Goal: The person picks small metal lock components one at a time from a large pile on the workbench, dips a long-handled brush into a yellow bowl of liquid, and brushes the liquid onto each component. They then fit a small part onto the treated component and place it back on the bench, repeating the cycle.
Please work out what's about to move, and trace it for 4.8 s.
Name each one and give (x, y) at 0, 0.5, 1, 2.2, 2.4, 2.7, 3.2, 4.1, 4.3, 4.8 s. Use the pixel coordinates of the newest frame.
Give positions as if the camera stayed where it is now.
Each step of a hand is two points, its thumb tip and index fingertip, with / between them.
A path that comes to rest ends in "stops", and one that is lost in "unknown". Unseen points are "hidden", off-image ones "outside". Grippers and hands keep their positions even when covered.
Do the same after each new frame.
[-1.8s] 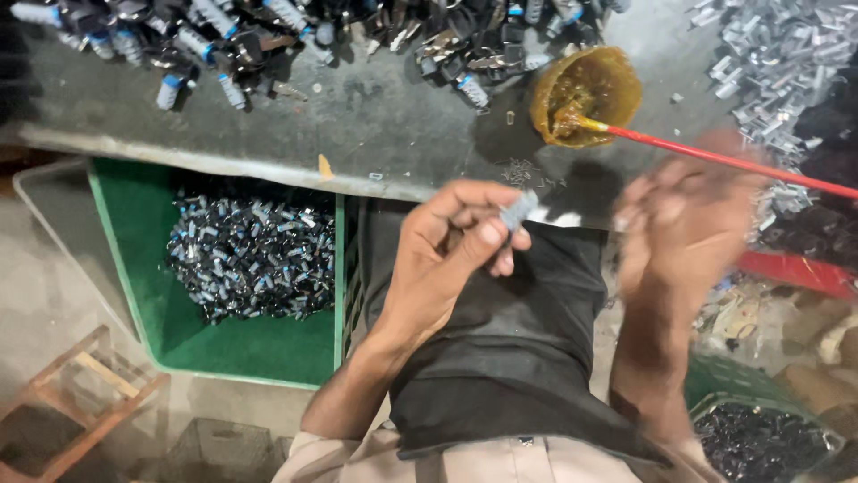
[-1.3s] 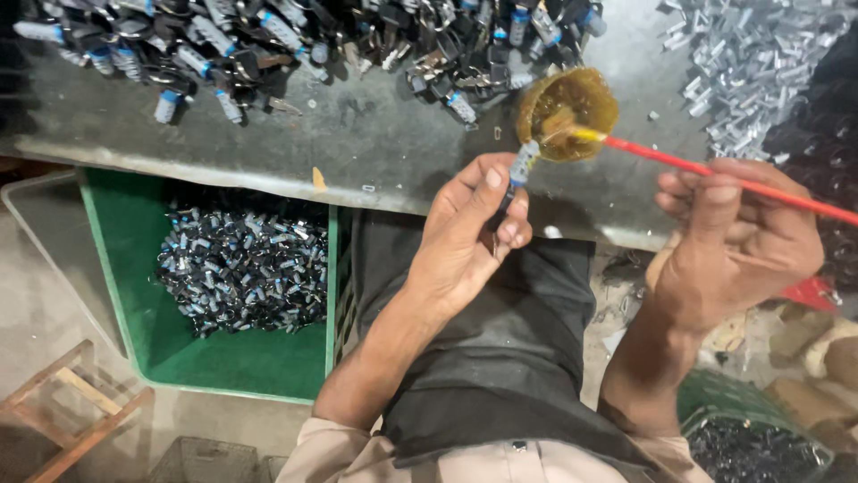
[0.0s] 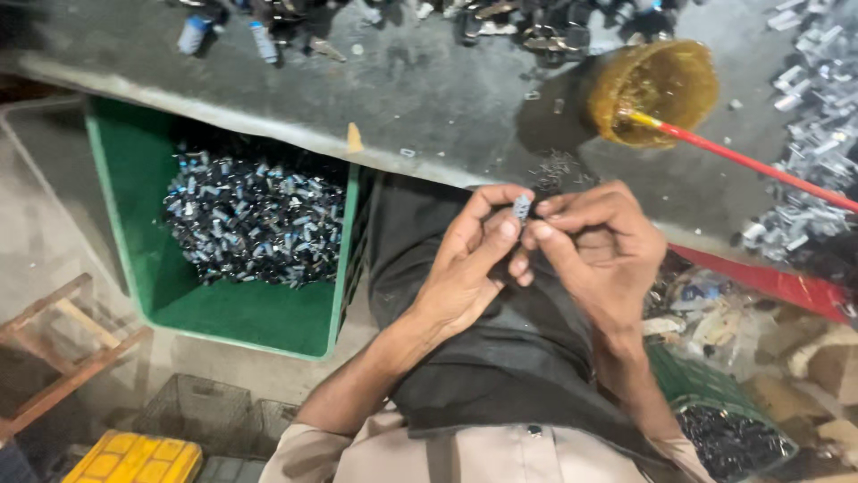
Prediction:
red long-handled brush: (737, 157) (737, 157) (737, 157) (737, 157) (737, 157) (737, 157) (776, 175) (798, 192) (793, 166) (762, 165)
grey and blue lock cylinder with keys: (520, 209) (527, 220) (526, 225) (532, 228) (534, 230) (543, 238) (569, 164) (599, 146) (598, 157) hidden
left hand: (513, 223)/(529, 199) (517, 231)/(535, 211) (511, 231)/(532, 217) (524, 235)/(542, 217) (527, 236)/(543, 220) (533, 241)/(554, 232) (543, 173)/(557, 160) (557, 159)/(580, 152) (557, 165)/(581, 155) (399, 157)/(415, 127)
right hand: (546, 226)/(562, 222) (543, 236)/(556, 224) (537, 240)/(553, 229) (545, 244)/(555, 235) (547, 246)/(557, 237) (552, 252)/(575, 242) (761, 167)/(777, 162) (818, 189)/(805, 187) (784, 164)/(765, 161) (534, 210)/(539, 176)

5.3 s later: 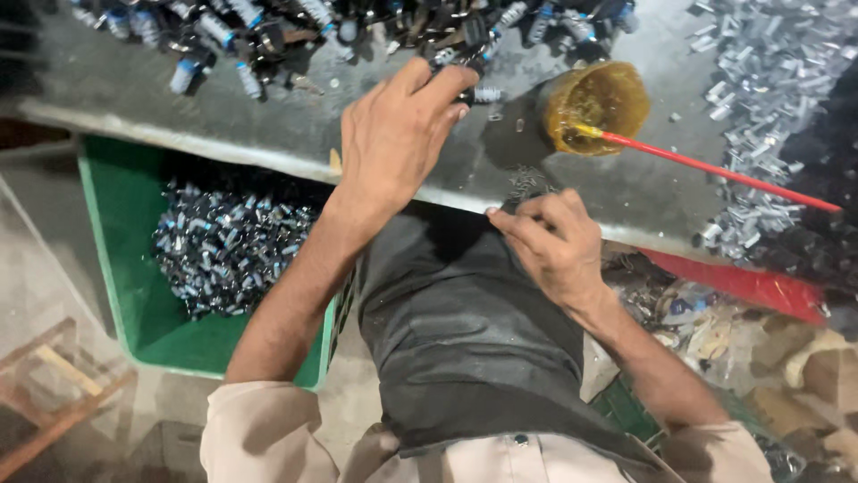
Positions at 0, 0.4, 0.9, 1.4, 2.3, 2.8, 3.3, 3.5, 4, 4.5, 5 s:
red long-handled brush: (705, 166) (705, 166) (705, 166) (705, 166) (706, 164) (726, 184) (706, 174) stops
grey and blue lock cylinder with keys: hidden (458, 75) (351, 80) (480, 211) (528, 170) (549, 159) hidden hidden hidden hidden hidden
grey and blue lock cylinder with keys: hidden hidden (396, 102) (396, 102) (396, 102) (396, 102) (396, 102) (396, 102) (396, 102) (411, 109) (331, 113)
grey and blue lock cylinder without keys: hidden hidden hidden (471, 114) (471, 114) (471, 114) (471, 114) (471, 114) (559, 265) hidden hidden
left hand: (462, 115)/(465, 84) (453, 126)/(453, 108) (369, 85)/(353, 69) (473, 221)/(489, 196) (506, 181)/(521, 168) (517, 170)/(537, 164) (421, 265)/(426, 240) (380, 219)/(367, 193) (529, 273)/(537, 256) (405, 128)/(394, 92) (317, 106)/(340, 103)
right hand: (497, 224)/(492, 212) (493, 204)/(493, 187) (562, 215)/(565, 223) (510, 237)/(525, 228) (703, 175)/(726, 159) (750, 195)/(742, 190) (663, 190)/(651, 172) (573, 235)/(559, 217) (545, 284)/(562, 228) unknown

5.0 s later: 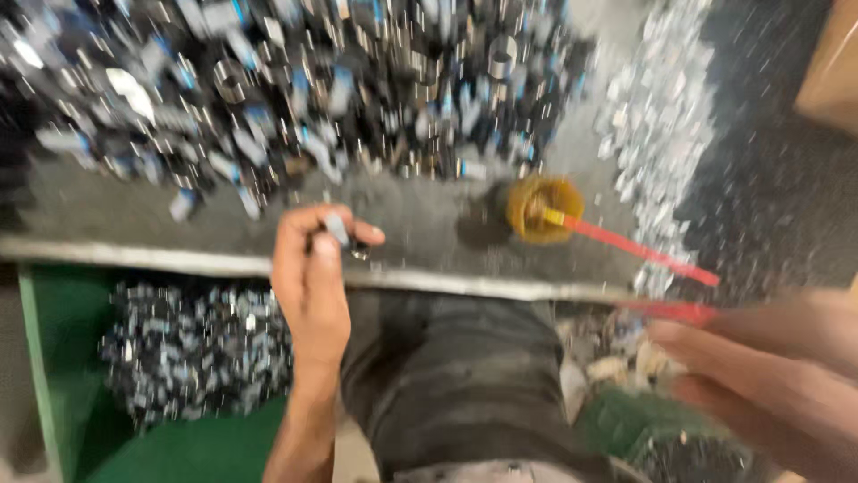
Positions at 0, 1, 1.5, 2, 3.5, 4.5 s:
grey and blue lock cylinder with keys: (338, 231) (457, 293) (477, 309) (497, 316) hidden hidden
grey and blue lock cylinder with keys: (471, 169) (471, 169) (471, 169) (471, 169) (464, 182) (459, 268)
left hand: (329, 229)/(344, 221) (452, 304)/(456, 283) (471, 320)/(479, 304) (484, 328)/(496, 304) (459, 186)/(463, 168) (463, 270)/(453, 266)
right hand: (666, 353)/(647, 304) (475, 304)/(489, 298) (481, 318)/(500, 310) (554, 299)/(571, 262) (463, 301)/(459, 261) (487, 290)/(491, 283)

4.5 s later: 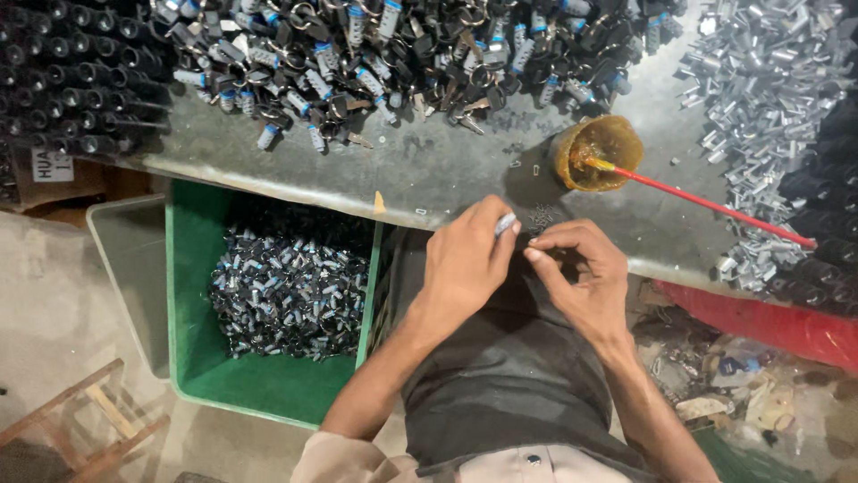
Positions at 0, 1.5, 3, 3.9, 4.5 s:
red long-handled brush: (697, 201) (699, 211) (683, 190) stops
grey and blue lock cylinder with keys: (505, 224) (544, 224) hidden hidden hidden
left hand: (511, 228)/(501, 223) (525, 235)/(533, 221) (631, 86)/(658, 79) (458, 140)/(479, 119) outside
right hand: (535, 254)/(540, 245) (674, 208)/(697, 202) (505, 274)/(509, 263) (502, 303)/(506, 296) (783, 12)/(746, 36)

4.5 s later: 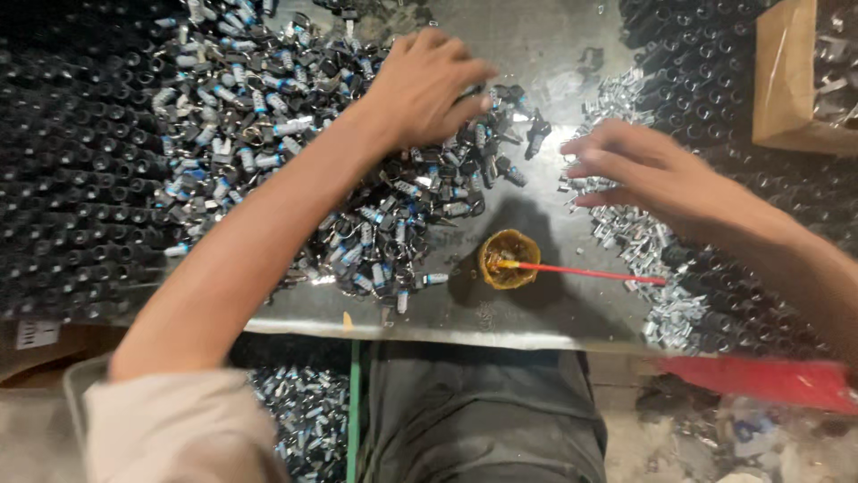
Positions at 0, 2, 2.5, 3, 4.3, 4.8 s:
bunch of lock cylinders with keys: hidden (212, 81) (250, 104) (293, 130) hidden hidden
left hand: (500, 103)/(501, 68) (216, 71)/(157, 62) unknown

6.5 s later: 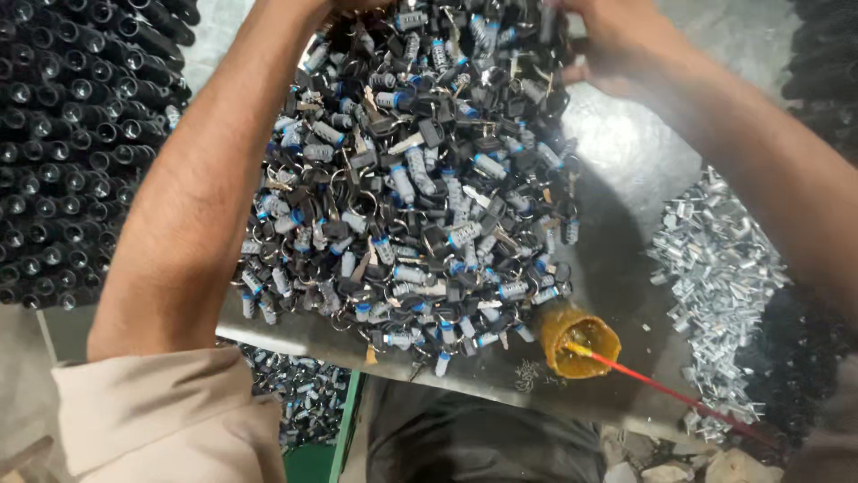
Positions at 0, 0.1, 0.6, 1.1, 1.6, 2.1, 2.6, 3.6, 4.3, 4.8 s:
red long-handled brush: (670, 393) (670, 393) (670, 393) (670, 393) (670, 393) (670, 393) (670, 393) (670, 393) (687, 388) (659, 371)
grey and blue lock cylinder with keys: hidden hidden hidden hidden hidden hidden hidden (509, 435) (540, 356) hidden

